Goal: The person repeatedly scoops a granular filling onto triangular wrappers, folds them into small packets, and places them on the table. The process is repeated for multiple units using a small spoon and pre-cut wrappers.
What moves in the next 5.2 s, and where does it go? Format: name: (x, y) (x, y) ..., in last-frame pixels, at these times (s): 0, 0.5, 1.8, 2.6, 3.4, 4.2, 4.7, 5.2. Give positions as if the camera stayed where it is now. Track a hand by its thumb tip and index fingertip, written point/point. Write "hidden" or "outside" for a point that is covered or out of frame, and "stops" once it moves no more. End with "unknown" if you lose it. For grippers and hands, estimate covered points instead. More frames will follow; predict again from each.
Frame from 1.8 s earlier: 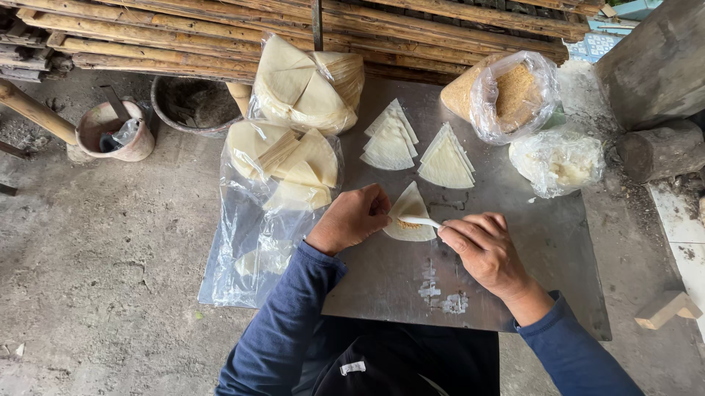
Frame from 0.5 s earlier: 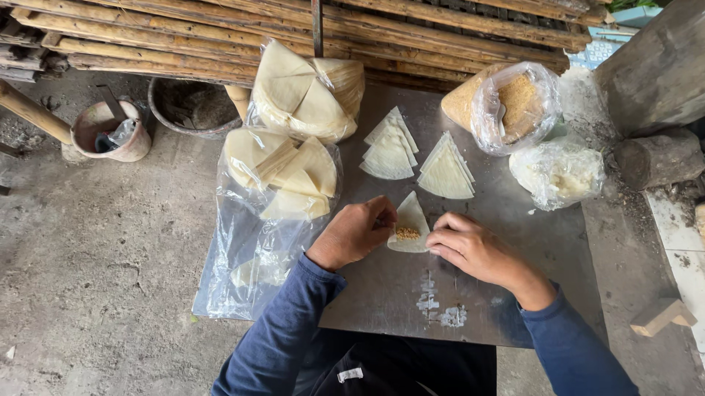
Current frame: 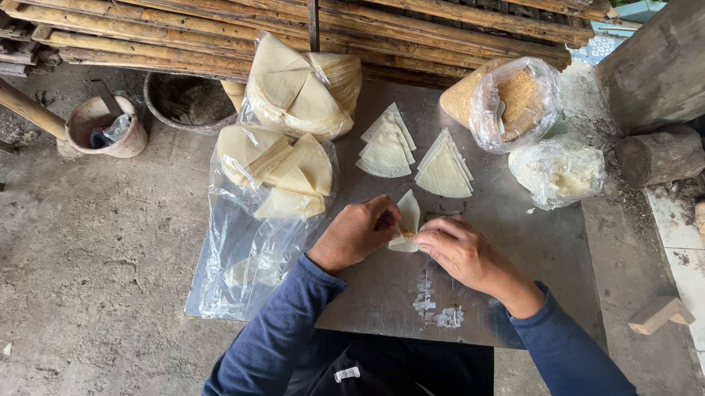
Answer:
triangular pastry wrapper: (407, 223) (404, 221) (403, 217) (402, 214) (400, 206) (401, 206) (402, 204) (405, 200)
left hand: (397, 232)/(394, 218) (396, 234)/(394, 220) (396, 252)/(399, 231) (396, 214)/(392, 203) (393, 217)/(389, 211) (395, 209)/(391, 203) (397, 208)/(389, 203) (399, 203)/(391, 199)
right hand: (422, 250)/(419, 239) (408, 242)/(410, 226) (409, 238)/(408, 227) (409, 219)/(410, 211) (399, 226)/(402, 220) (405, 214)/(405, 209) (407, 211)/(409, 205) (413, 206)/(410, 200)

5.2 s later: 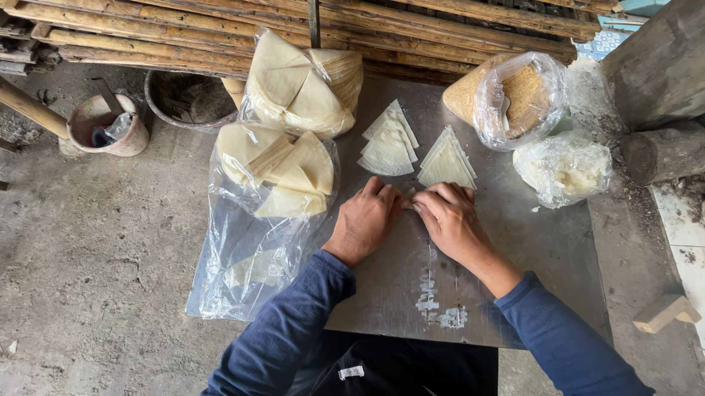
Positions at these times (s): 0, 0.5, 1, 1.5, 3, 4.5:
triangular pastry wrapper: (408, 201) (407, 201) (405, 212) (395, 224) hidden hidden
triangular pastry wrapper: (386, 153) (386, 153) (386, 153) (386, 153) (386, 153) (420, 131)
left hand: (402, 204)/(393, 199) (402, 204)/(395, 198) (399, 217)/(398, 210) (385, 194)/(383, 182) (362, 172)/(362, 158) (377, 171)/(374, 162)
right hand: (415, 207)/(413, 201) (417, 206)/(416, 193) (411, 236)/(410, 209) (391, 265)/(406, 221) (398, 317)/(400, 308) (435, 116)/(433, 113)

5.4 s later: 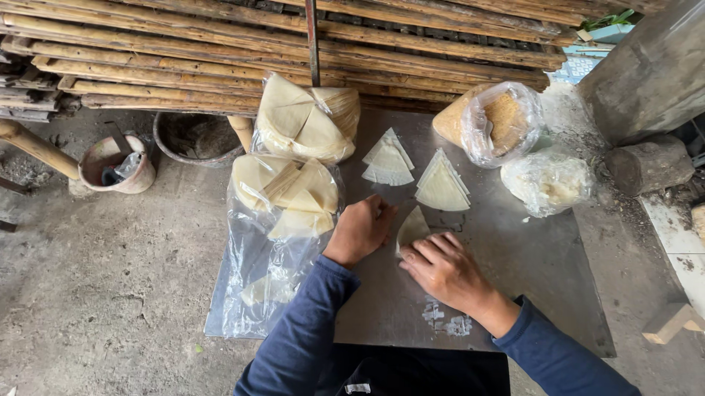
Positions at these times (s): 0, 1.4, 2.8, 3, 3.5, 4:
white plastic spoon: (489, 129) (493, 120) (527, 142) (474, 197) (430, 239) (428, 240)
left hand: (395, 210)/(387, 218) (398, 246)/(390, 234) stops
right hand: (404, 266)/(404, 251) (492, 135)/(499, 131) (551, 159)/(545, 150) (501, 216)/(493, 207) (467, 255)/(458, 240) (464, 259)/(452, 243)

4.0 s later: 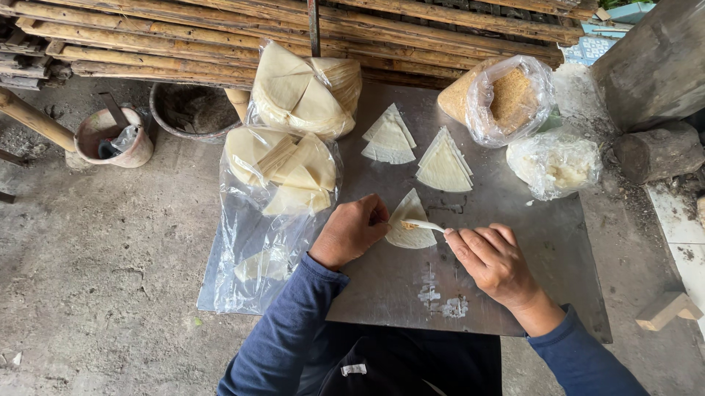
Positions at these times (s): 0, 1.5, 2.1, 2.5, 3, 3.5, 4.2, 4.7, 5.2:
white plastic spoon: (422, 224) (493, 110) stops
left hand: (386, 228)/(381, 217) (385, 247)/(395, 229) (394, 233)/(402, 222) (397, 235)/(402, 221) (399, 235)/(398, 226) (404, 247)/(405, 232) (402, 252)/(406, 232) (397, 224)/(402, 216) (398, 215)/(394, 206)
right hand: (458, 245)/(446, 228) (429, 253)/(426, 242) (428, 248)/(427, 239) (427, 236)/(423, 227) (415, 245)/(417, 233) (415, 251)/(411, 238) (416, 239)/(413, 229) (417, 228)/(416, 220) (414, 226)/(411, 219)

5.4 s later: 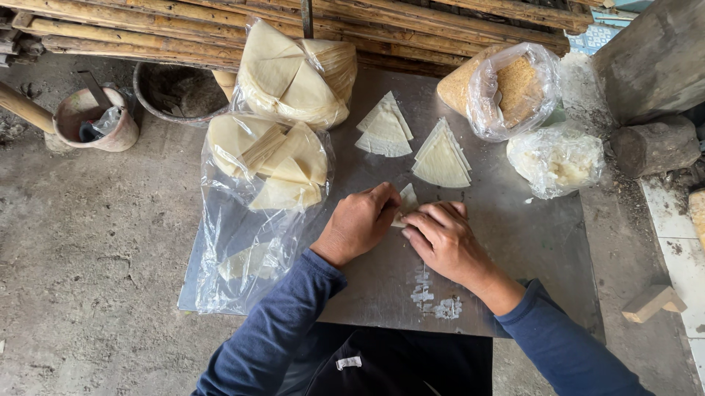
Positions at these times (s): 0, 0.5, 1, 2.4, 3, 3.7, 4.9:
triangular pastry wrapper: (404, 209) (402, 207) (401, 206) (405, 198) (401, 218) (389, 224) outside
left hand: (393, 207)/(392, 201) (396, 224)/(392, 216) (396, 214)/(393, 210) (399, 199)/(394, 195) (393, 214)/(389, 210) (380, 183)/(375, 171) (371, 177)/(370, 169)
right hand: (408, 232)/(406, 222) (405, 224)/(408, 216) (401, 226)/(405, 215) (407, 206)/(409, 198) (405, 230)/(408, 219) (379, 273)/(401, 219) outside/(385, 380)

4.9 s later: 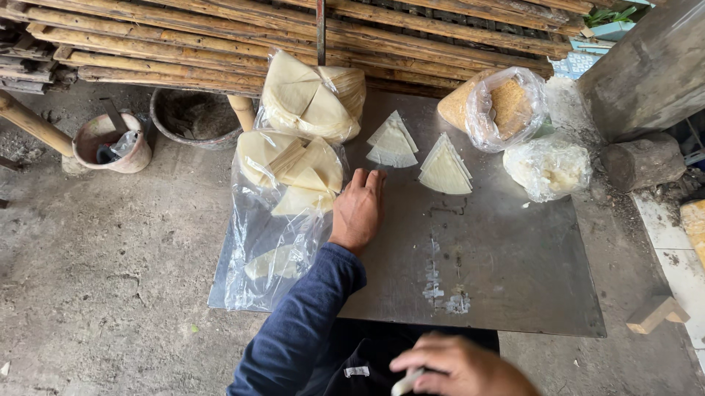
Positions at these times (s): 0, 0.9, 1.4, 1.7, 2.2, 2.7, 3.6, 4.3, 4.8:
white plastic spoon: (492, 116) (492, 116) (492, 116) (492, 116) (492, 116) (492, 116) (492, 113) (518, 114) (434, 204)
triangular pastry wrapper: (444, 171) (444, 171) (445, 162) (462, 162) (442, 181) (416, 195) (423, 208) (419, 213) (416, 212)
left hand: (381, 182)/(379, 176) (390, 190)/(389, 184) (403, 196)/(404, 186) (434, 202)/(427, 179) (398, 180)/(395, 183) (396, 209)/(390, 197) (401, 211)/(400, 204) (396, 218)/(392, 205) (393, 214)/(388, 204)
right hand: (417, 385)/(401, 368) (442, 201)/(439, 188) (452, 175)/(456, 172) (478, 159)/(477, 161) (443, 197)/(440, 191) (408, 224)/(410, 212) (495, 128)/(501, 123) (545, 126)/(539, 123) (469, 209)/(459, 206)

